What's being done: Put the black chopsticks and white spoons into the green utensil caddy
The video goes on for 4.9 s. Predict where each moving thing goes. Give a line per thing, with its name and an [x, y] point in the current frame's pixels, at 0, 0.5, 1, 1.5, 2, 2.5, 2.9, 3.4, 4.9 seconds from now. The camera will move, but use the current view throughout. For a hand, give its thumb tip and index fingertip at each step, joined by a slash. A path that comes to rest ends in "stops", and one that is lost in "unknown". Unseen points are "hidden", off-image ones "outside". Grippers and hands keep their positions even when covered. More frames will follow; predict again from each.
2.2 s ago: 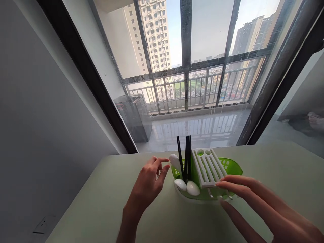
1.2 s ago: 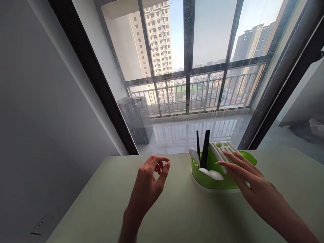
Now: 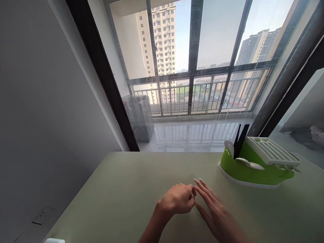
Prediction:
right hand: [199, 204]/[193, 188] [197, 207]/[188, 189] stops

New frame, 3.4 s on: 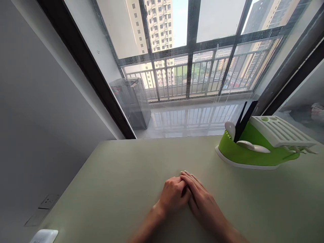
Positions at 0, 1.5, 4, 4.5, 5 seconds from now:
green utensil caddy: [262, 146] [262, 146] [259, 146] [258, 147] [255, 149]
right hand: [191, 191]/[180, 177] [191, 192]/[180, 176] [283, 162]/[281, 167] [275, 161]/[303, 160] [275, 162]/[285, 152]

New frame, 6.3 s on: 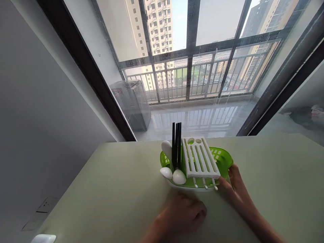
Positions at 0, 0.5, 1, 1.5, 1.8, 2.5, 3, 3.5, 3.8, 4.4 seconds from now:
green utensil caddy: [196, 166] [192, 166] [191, 165] [187, 165] [186, 165] [189, 165] [191, 166] stops
bunch of black chopsticks: [177, 146] [174, 147] [174, 149] [172, 147] [172, 147] [113, 148] [108, 211] [102, 216] [100, 219] [104, 216]
left hand: [203, 216]/[206, 219] [199, 210]/[202, 214] outside [180, 130]/[173, 126] [181, 129]/[180, 135] [77, 133]/[75, 133] [111, 170]/[112, 173] unknown
right hand: [218, 175]/[220, 161] [217, 172]/[214, 161] [219, 170]/[218, 155] [216, 169]/[215, 154] [215, 168]/[214, 155] [217, 169]/[216, 156] [218, 170]/[217, 157] stops

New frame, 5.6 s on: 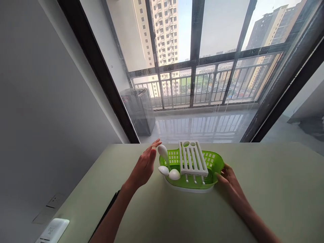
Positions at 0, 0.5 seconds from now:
left hand: [155, 149]/[163, 144] [154, 154]/[163, 152]

